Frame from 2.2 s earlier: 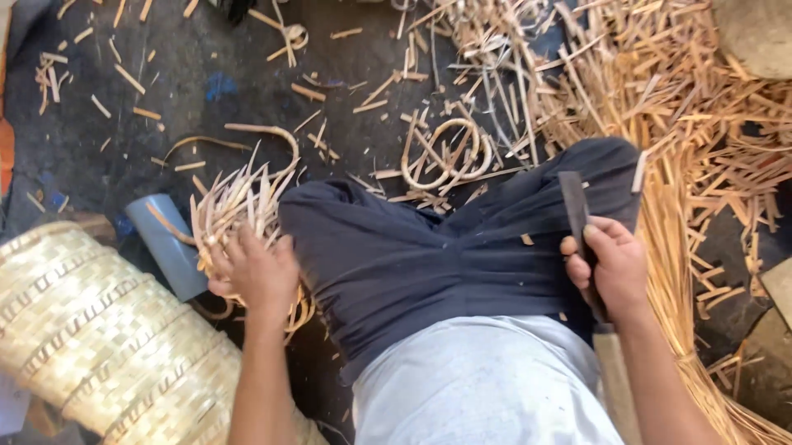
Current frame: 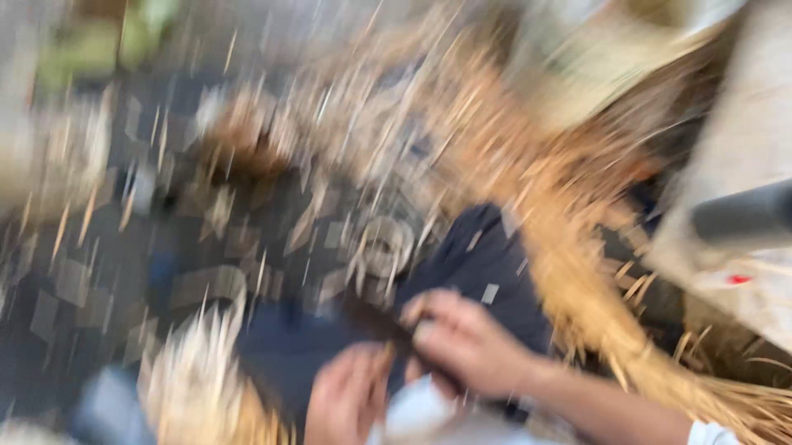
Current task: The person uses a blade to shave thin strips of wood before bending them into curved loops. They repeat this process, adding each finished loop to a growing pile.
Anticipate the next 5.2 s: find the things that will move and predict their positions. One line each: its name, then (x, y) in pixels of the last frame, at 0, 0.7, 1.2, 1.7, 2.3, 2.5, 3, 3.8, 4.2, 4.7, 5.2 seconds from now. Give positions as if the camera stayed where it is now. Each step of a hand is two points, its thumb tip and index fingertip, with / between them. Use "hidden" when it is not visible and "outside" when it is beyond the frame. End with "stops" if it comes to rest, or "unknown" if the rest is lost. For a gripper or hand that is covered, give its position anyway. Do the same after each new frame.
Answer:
dark-bladed knife with wooden handle: (427, 358) (424, 416) (441, 417) (422, 435) (425, 430) (469, 386) (436, 422) (427, 416) (415, 405) (345, 391) (381, 390)
U-shaped wooden strip with wrapped middle: (394, 352) (350, 439) outside outside outside outside (363, 431) outside (368, 410) (370, 416) (372, 421)
left hand: (372, 383)/(379, 363) (347, 409)/(360, 410) (353, 410)/(369, 405) (359, 411)/(369, 394) (358, 422)/(372, 410) (329, 443)/(353, 439) (369, 401)/(377, 405) (340, 420)/(359, 430) (351, 422)/(365, 425) unknown
right hand: (420, 332)/(407, 329) (399, 380)/(386, 368) (419, 386)/(394, 361) (391, 410)/(368, 387) (401, 401)/(380, 393) (434, 346)/(425, 343) (406, 395)/(384, 382) (398, 388)/(388, 379) (391, 389)/(385, 372) (394, 406)/(383, 395) (396, 390)/(390, 389)

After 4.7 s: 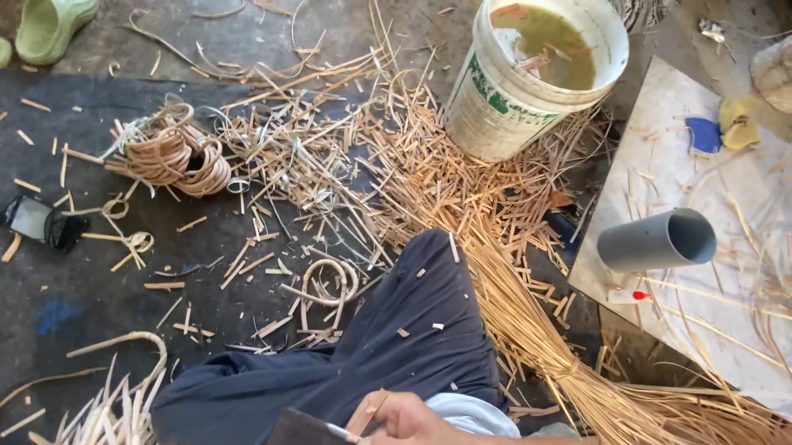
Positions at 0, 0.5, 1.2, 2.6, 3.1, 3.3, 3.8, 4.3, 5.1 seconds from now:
dark-bladed knife with wooden handle: (316, 431) (359, 430) (435, 435) (423, 444) (438, 426) (448, 395) (411, 439) (436, 414) (472, 344)
right hand: (370, 443)/(358, 433) (375, 430)/(368, 427) (401, 391)/(380, 374) (393, 408)/(377, 394) (413, 367)/(402, 372) (424, 360)/(405, 349) (379, 402)/(362, 415) (410, 373)/(387, 360) (441, 316)/(424, 315)

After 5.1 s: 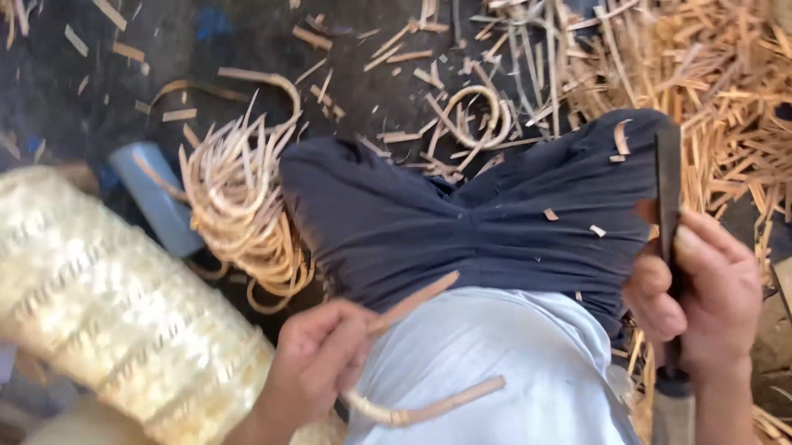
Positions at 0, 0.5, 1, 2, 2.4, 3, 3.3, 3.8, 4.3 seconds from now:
dark-bladed knife with wooden handle: (671, 297) (549, 335) (573, 331) (546, 349) (541, 347) (626, 368) (543, 356) (545, 353) (557, 349)
U-shaped wooden strip with wrapped middle: (384, 358) (388, 286) (426, 254) (408, 279) (413, 267) (394, 297) (413, 275) (396, 297) (393, 295)
left hand: (366, 326)/(383, 331) (354, 245)/(380, 247) (469, 307)/(467, 277) (458, 333)/(455, 315) (458, 308)/(457, 295) (433, 341)/(424, 320) (452, 324)/(447, 310) (448, 344)/(441, 319) (433, 337)/(428, 314)
right hand: (649, 242)/(620, 225) (547, 292)/(510, 271) (566, 270)/(534, 263) (532, 300)/(510, 284) (525, 300)/(500, 267) (586, 266)/(564, 263) (517, 312)/(493, 288) (522, 301)/(501, 298) (538, 288)/(521, 270)

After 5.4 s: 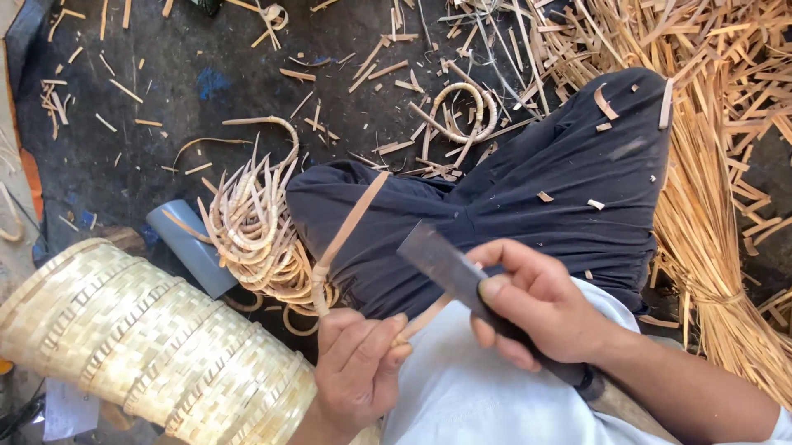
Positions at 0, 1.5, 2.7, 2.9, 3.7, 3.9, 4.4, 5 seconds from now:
dark-bladed knife with wooden handle: (522, 336) (605, 249) (561, 293) (585, 293) (528, 332) (528, 324) (516, 347) (539, 326)
U-shaped wooden strip with wrapped middle: (457, 101) (421, 115) (452, 294) (457, 290) (442, 306) (436, 310) (439, 319) (447, 341)
left hand: (408, 340)/(396, 318) (435, 154)/(433, 140) (451, 284)/(455, 252) (433, 269)/(454, 255) (421, 275)/(441, 282) (415, 275)/(440, 275) (437, 286)/(458, 286) (416, 332)/(439, 321)
right hand: (491, 281)/(468, 275) (601, 180)/(588, 172) (534, 238)/(519, 244) (566, 226)/(531, 208) (493, 274)/(459, 252) (498, 265)/(471, 253) (490, 304)/(464, 274) (542, 257)/(515, 253)

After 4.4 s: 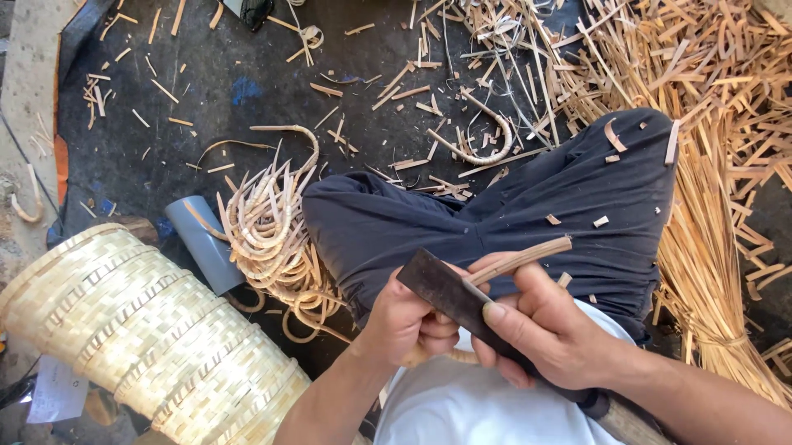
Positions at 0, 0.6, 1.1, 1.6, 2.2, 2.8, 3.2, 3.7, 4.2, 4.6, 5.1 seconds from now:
dark-bladed knife with wooden handle: (520, 352) (543, 336) (522, 358) (514, 360) (518, 355) (521, 356) (565, 321) (514, 357) (521, 352) (560, 331) (492, 364)
U-shaped wooden strip with wrapped middle: (448, 315) (453, 340) (454, 324) (457, 329) (448, 346) (437, 366) (417, 385) (422, 349) (427, 352) (429, 356) (432, 344)
left hand: (447, 288)/(468, 289) (422, 331)/(445, 324) (443, 309)/(463, 302) (448, 306)/(461, 303) (424, 321)/(452, 319) (403, 347)/(438, 338) (384, 369)/(413, 359) (393, 336)/(423, 324) (394, 336)/(428, 330) (393, 342)/(424, 336) (412, 326)/(428, 335)
right hand: (498, 308)/(474, 279) (550, 270)/(524, 265) (504, 313)/(481, 277) (494, 316)/(468, 284) (499, 303)/(473, 300) (497, 298)/(475, 301) (533, 271)/(509, 278) (506, 309)/(486, 275) (502, 295)/(481, 282) (536, 270)/(507, 270) (474, 325)/(456, 317)

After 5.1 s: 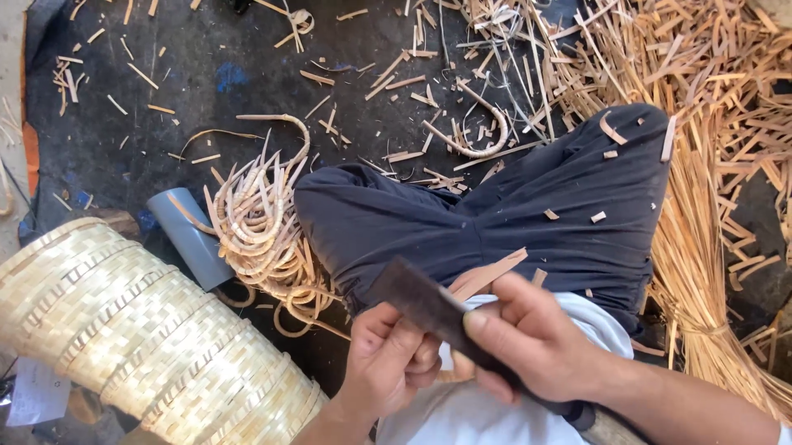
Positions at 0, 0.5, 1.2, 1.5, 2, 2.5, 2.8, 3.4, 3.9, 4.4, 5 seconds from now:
dark-bladed knife with wooden handle: (495, 360) (505, 353) (513, 346) (565, 307) (577, 307) (543, 349) (536, 347) (590, 308) (529, 351) (591, 315) (534, 354)
U-shaped wooden strip with wrapped middle: (433, 340) (434, 351) (425, 367) (414, 351) (446, 253) (443, 261) (440, 261) (405, 289) (441, 263) (391, 307) (417, 289)
left hand: (413, 322)/(429, 330) (408, 334)/(439, 325) (389, 354)/(420, 346) (369, 343)/(393, 335) (391, 273)/(387, 238) (475, 301)/(476, 286) (466, 305)/(469, 287) (429, 330)/(423, 313) (469, 305)/(472, 291) (425, 341)/(421, 322) (451, 325)/(453, 303)
right hand: (476, 321)/(457, 312) (489, 307)/(468, 304) (498, 292)/(474, 293) (562, 251)/(537, 247) (554, 244)/(535, 257) (526, 292)/(500, 271) (510, 301)/(484, 285) (563, 249)/(549, 238) (504, 304)/(479, 288) (558, 257)/(542, 257) (508, 305)/(483, 298)

